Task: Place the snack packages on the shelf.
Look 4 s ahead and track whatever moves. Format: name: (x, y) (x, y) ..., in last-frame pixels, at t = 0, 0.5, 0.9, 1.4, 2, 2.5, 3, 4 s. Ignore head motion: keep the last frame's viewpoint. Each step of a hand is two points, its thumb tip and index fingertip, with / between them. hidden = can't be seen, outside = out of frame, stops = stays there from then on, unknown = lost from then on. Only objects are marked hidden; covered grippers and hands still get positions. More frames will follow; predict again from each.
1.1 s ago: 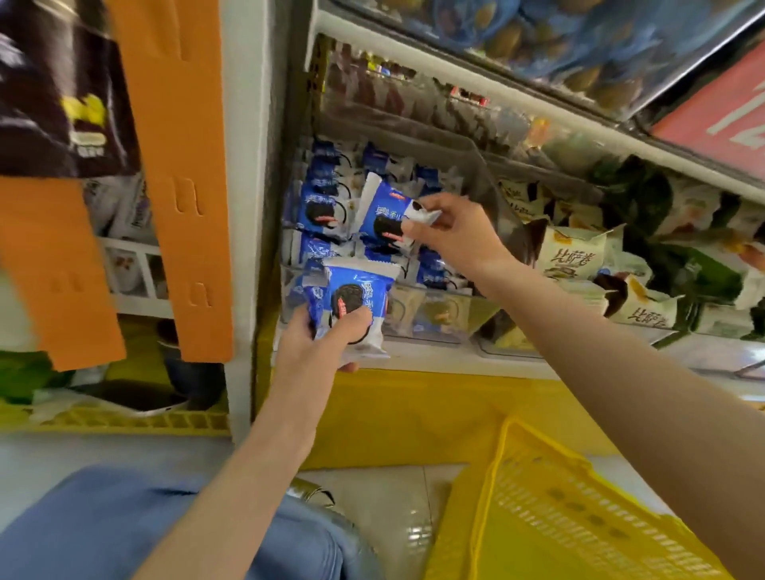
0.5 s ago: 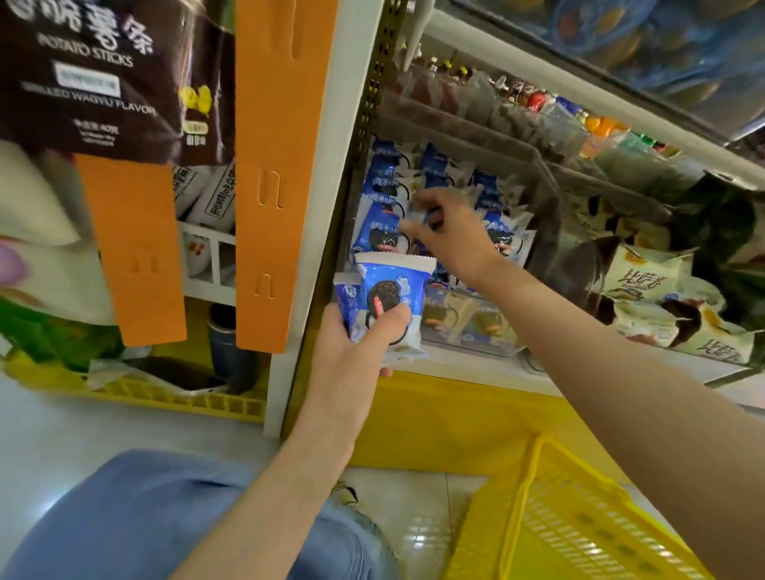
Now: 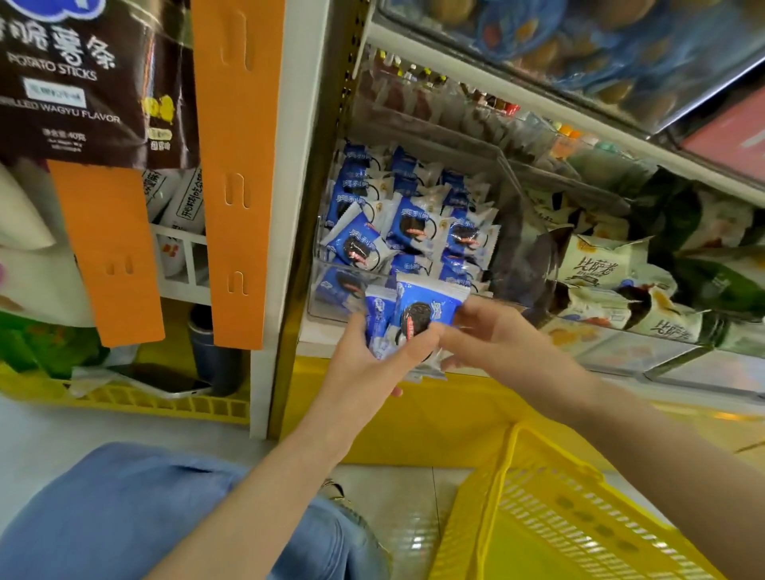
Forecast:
blue and white cookie packet: (424, 315) (425, 294) (466, 242) (428, 233) hidden hidden hidden (433, 245)
blue and white cookie packet: (380, 316) (351, 293) (360, 292) (356, 292) (331, 281) (321, 275) (384, 288) (477, 243)
left hand: (437, 335)/(413, 306) (385, 295)/(368, 264) (372, 287)/(366, 270) (368, 286)/(361, 269) (340, 272)/(333, 249) (329, 265)/(323, 244) (387, 299)/(375, 265) (417, 283)/(412, 285)
right hand: (423, 326)/(417, 327) (423, 312)/(414, 286) (446, 241)/(459, 227) (423, 233)/(425, 214) (359, 253)/(377, 247) (345, 229)/(341, 217) (391, 231)/(370, 235) (484, 243)/(479, 218)

